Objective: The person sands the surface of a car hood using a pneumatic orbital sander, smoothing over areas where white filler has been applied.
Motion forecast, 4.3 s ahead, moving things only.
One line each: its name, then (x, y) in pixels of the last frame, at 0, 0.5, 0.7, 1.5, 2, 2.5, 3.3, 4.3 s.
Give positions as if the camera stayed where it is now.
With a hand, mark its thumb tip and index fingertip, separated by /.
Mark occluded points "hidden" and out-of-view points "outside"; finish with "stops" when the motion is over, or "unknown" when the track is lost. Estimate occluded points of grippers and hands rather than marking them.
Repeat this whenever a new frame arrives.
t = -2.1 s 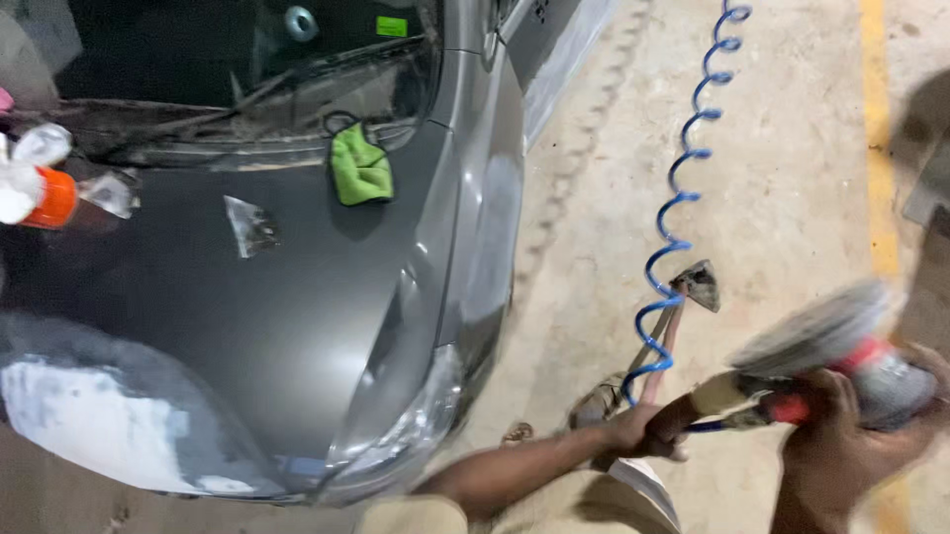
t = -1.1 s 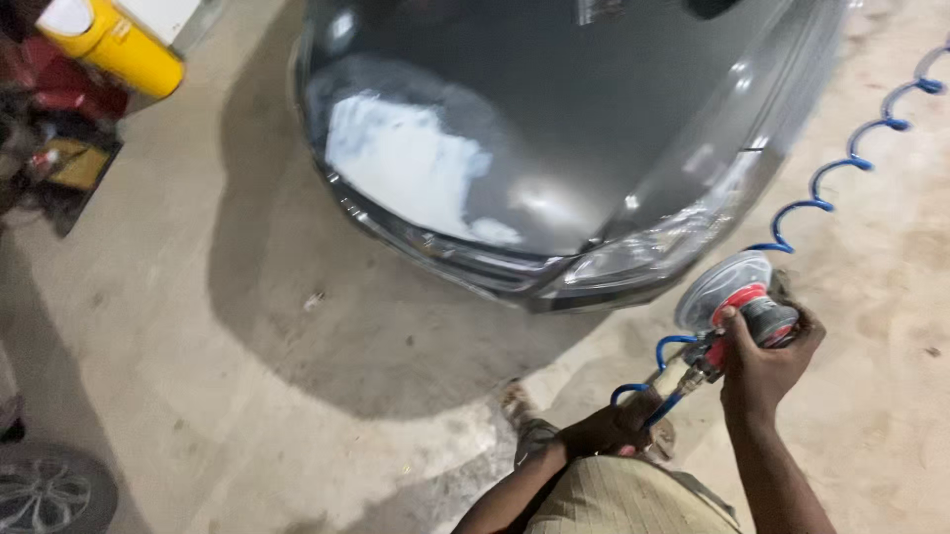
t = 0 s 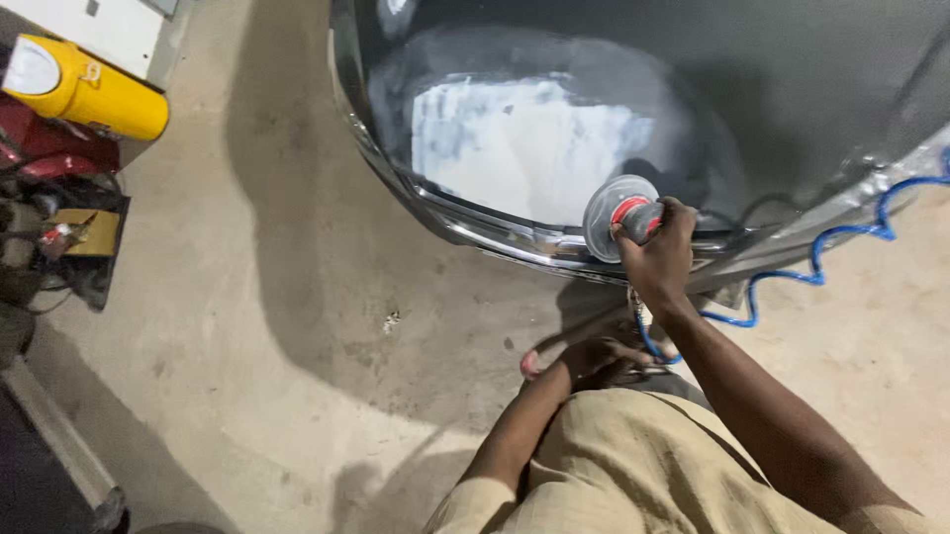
grey and red orbital sander: (629, 218) (560, 209) (535, 195) (544, 194) (539, 178) (571, 188) (528, 185) (507, 211)
blue coiled air hose: (816, 267) (728, 254) (707, 244) (668, 234) (662, 230) (659, 250) (622, 254) (600, 245)
red corrugated hose: (534, 359) (545, 292) (596, 305) (509, 267) (509, 302) (514, 305) (485, 290) (478, 251)
left hand: (645, 362)/(644, 351) (604, 318)/(609, 309) (559, 319)/(567, 310) (564, 271)/(566, 253) (548, 269)/(560, 254) (563, 269)/(577, 258) (522, 259)/(535, 244) (518, 274)/(524, 248)
right hand: (614, 229)/(662, 201) (546, 227)/(558, 203) (527, 208)/(538, 189) (511, 185)/(533, 161) (509, 174)/(529, 151) (528, 178)/(557, 157) (494, 181)/(515, 161) (482, 204)/(498, 189)

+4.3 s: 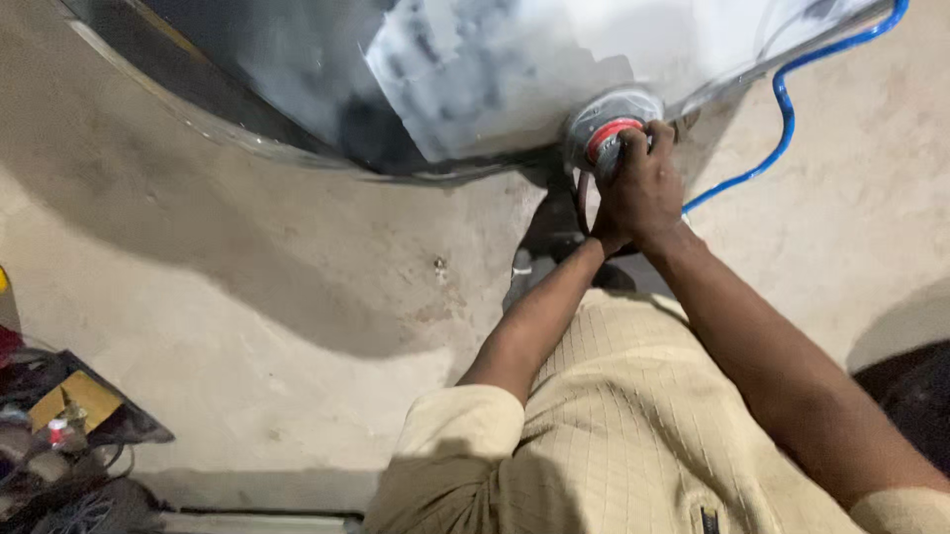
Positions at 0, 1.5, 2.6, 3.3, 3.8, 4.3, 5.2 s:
grey and red orbital sander: (616, 136) (567, 148) (582, 148) outside hidden hidden (638, 144)
blue coiled air hose: (784, 96) (717, 139) (657, 137) outside outside (684, 171) outside
red corrugated hose: (582, 200) hidden (541, 249) (868, 285) hidden hidden (502, 211)
left hand: (663, 199)/(644, 159) (599, 213)/(603, 190) (566, 220)/(569, 200) (833, 284)/(924, 219) outside (647, 303)/(658, 286) (480, 166)/(492, 154)
right hand: (604, 165)/(626, 132) (577, 180)/(589, 151) (588, 188)/(634, 157) (899, 319)/outside unknown

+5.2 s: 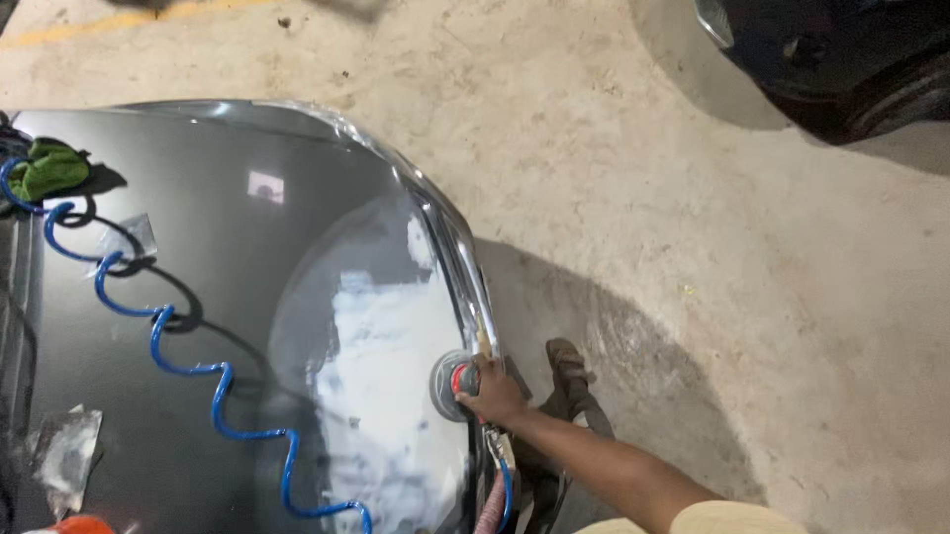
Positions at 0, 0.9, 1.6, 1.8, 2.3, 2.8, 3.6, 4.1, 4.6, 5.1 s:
grey and red orbital sander: (462, 384) (473, 402) (460, 369) (475, 366) (395, 394) (469, 373) (446, 407) (439, 392) (440, 393) (372, 396)
blue coiled air hose: (220, 378) (294, 446) (292, 421) (303, 412) (271, 444) (287, 422) (286, 443) (282, 436) (283, 436) (263, 443)
red corrugated hose: (493, 504) outside (487, 499) (489, 495) outside (477, 510) outside outside outside outside
left hand: (443, 522)/(439, 507) (494, 513)/outside (437, 526)/(433, 526) (457, 508)/(440, 515) outside (423, 531)/(421, 531) outside outside outside outside
right hand: (460, 405)/(479, 362) (473, 416)/(488, 373) (457, 390)/(467, 350) (473, 378)/(489, 340) (398, 420)/(399, 370) (468, 381)/(488, 339) (448, 424)/(456, 376) (443, 405)/(450, 357) (445, 407)/(453, 358) (376, 419)/(371, 362)

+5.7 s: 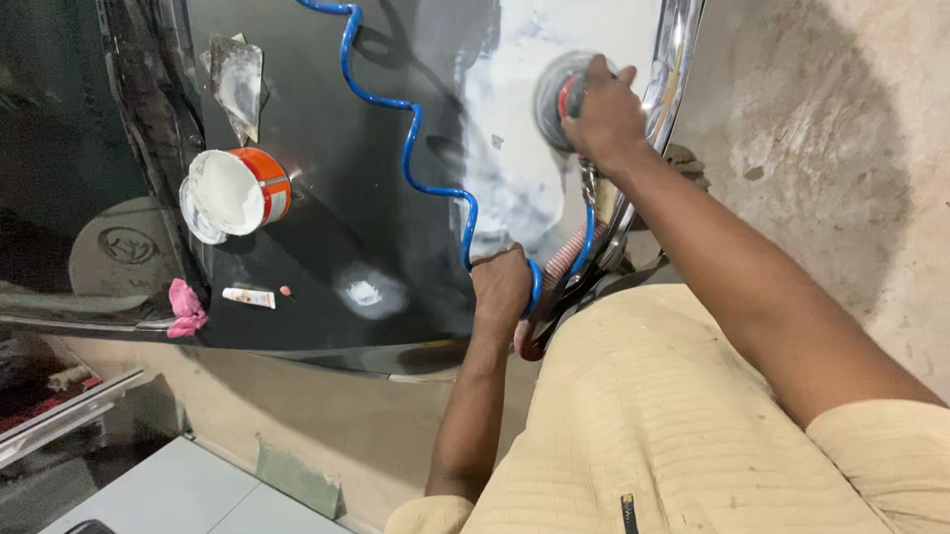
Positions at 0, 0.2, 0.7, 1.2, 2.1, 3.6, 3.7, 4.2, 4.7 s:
grey and red orbital sander: (572, 101) (590, 103) (486, 101) (482, 202) (521, 122) (521, 128) (530, 116) (508, 104) (498, 90)
blue coiled air hose: (416, 116) (412, 116) (394, 175) (415, 191) (445, 183) (444, 186) (444, 185) stops
red corrugated hose: (558, 267) (563, 263) (540, 246) (535, 315) (561, 257) (567, 262) (570, 255) (556, 244) (548, 228)
left hand: (514, 259)/(515, 259) (512, 257)/(513, 257) (498, 261)/(499, 261) (505, 294)/(506, 292) (523, 255)/(525, 256) (520, 257)/(523, 258) (522, 255)/(524, 255) (518, 247)/(521, 249) (514, 245)/(517, 244)
right hand: (569, 127)/(601, 62) (586, 124)/(625, 60) (497, 120)/(494, 63) (500, 226)/(482, 182) (523, 144)/(528, 85) (527, 144)/(530, 85) (537, 134)/(542, 72) (515, 124)/(517, 68) (508, 105)/(501, 46)

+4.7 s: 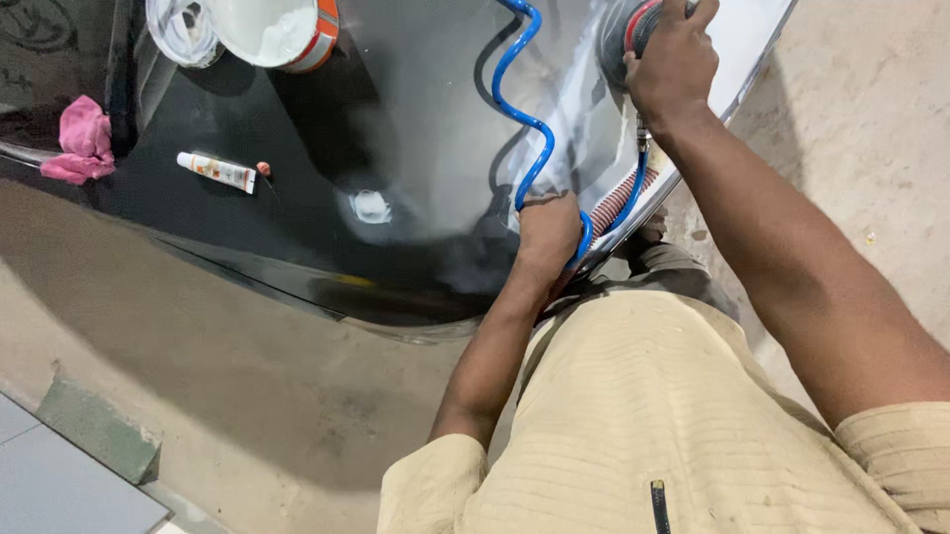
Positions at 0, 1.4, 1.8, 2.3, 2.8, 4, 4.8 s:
grey and red orbital sander: (637, 37) (627, 102) (592, 98) (616, 132) (699, 120) (696, 147) (705, 104)
blue coiled air hose: (512, 111) (525, 123) (507, 127) (460, 143) (481, 103) (496, 45) (482, 41)
red corrugated hose: (615, 203) (616, 257) (594, 260) (561, 281) (582, 257) (562, 268) (568, 250)
left hand: (566, 210)/(566, 211) (577, 227)/(576, 231) (555, 228)/(554, 230) (524, 251)/(529, 241) (560, 231)/(566, 220) (530, 238)/(532, 213) (522, 237)/(521, 207)
right hand: (633, 59)/outside (622, 129)/(655, 72) (587, 131)/(613, 77) (598, 163)/(641, 120) (684, 136)/(744, 98) (687, 162)/(736, 135) (691, 118)/(754, 85)

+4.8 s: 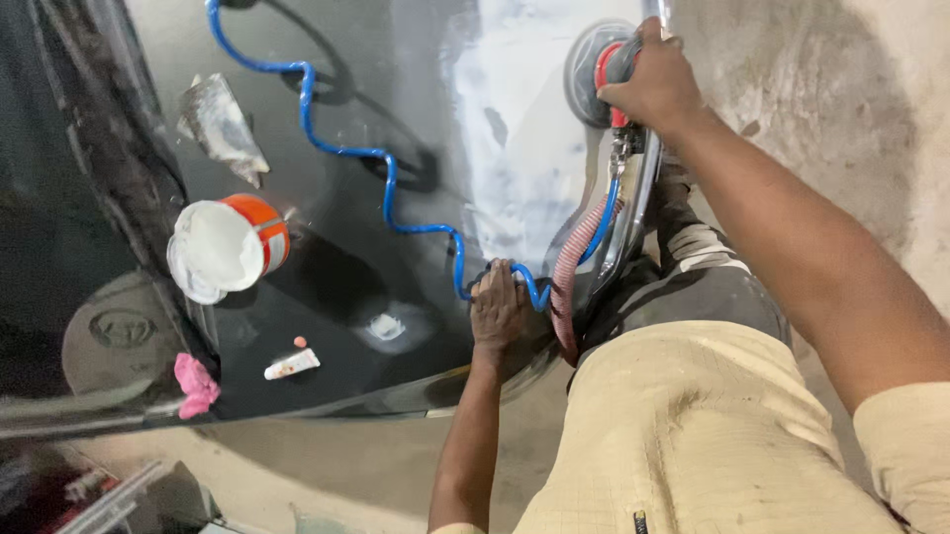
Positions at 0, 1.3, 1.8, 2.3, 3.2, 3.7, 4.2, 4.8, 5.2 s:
grey and red orbital sander: (609, 74) (524, 90) (606, 133) (584, 149) (647, 98) (649, 93) (613, 239) (638, 215) (609, 235)
blue coiled air hose: (387, 160) (387, 157) (394, 153) (377, 154) (401, 110) (399, 124) (371, 212) (454, 221) (433, 239)
red corrugated hose: (566, 274) (542, 278) (547, 294) (569, 376) (585, 285) (581, 281) (555, 382) (533, 365) (520, 367)
left hand: (518, 285)/(502, 261) (513, 295)/(502, 267) (526, 234)/(528, 218) (644, 234)/(612, 244) (692, 183)/(655, 198) (682, 183)/(645, 198) (643, 320)/(615, 319) (646, 300)/(623, 279) (627, 305)/(607, 293)
right hand: (603, 95)/(645, 27) (531, 116)/(559, 39) (606, 156)/(644, 92) (589, 179)/(606, 122) (650, 120)/(680, 57) (650, 115)/(683, 54) (616, 258)/(637, 211) (626, 238)/(665, 200) (604, 253)/(642, 218)

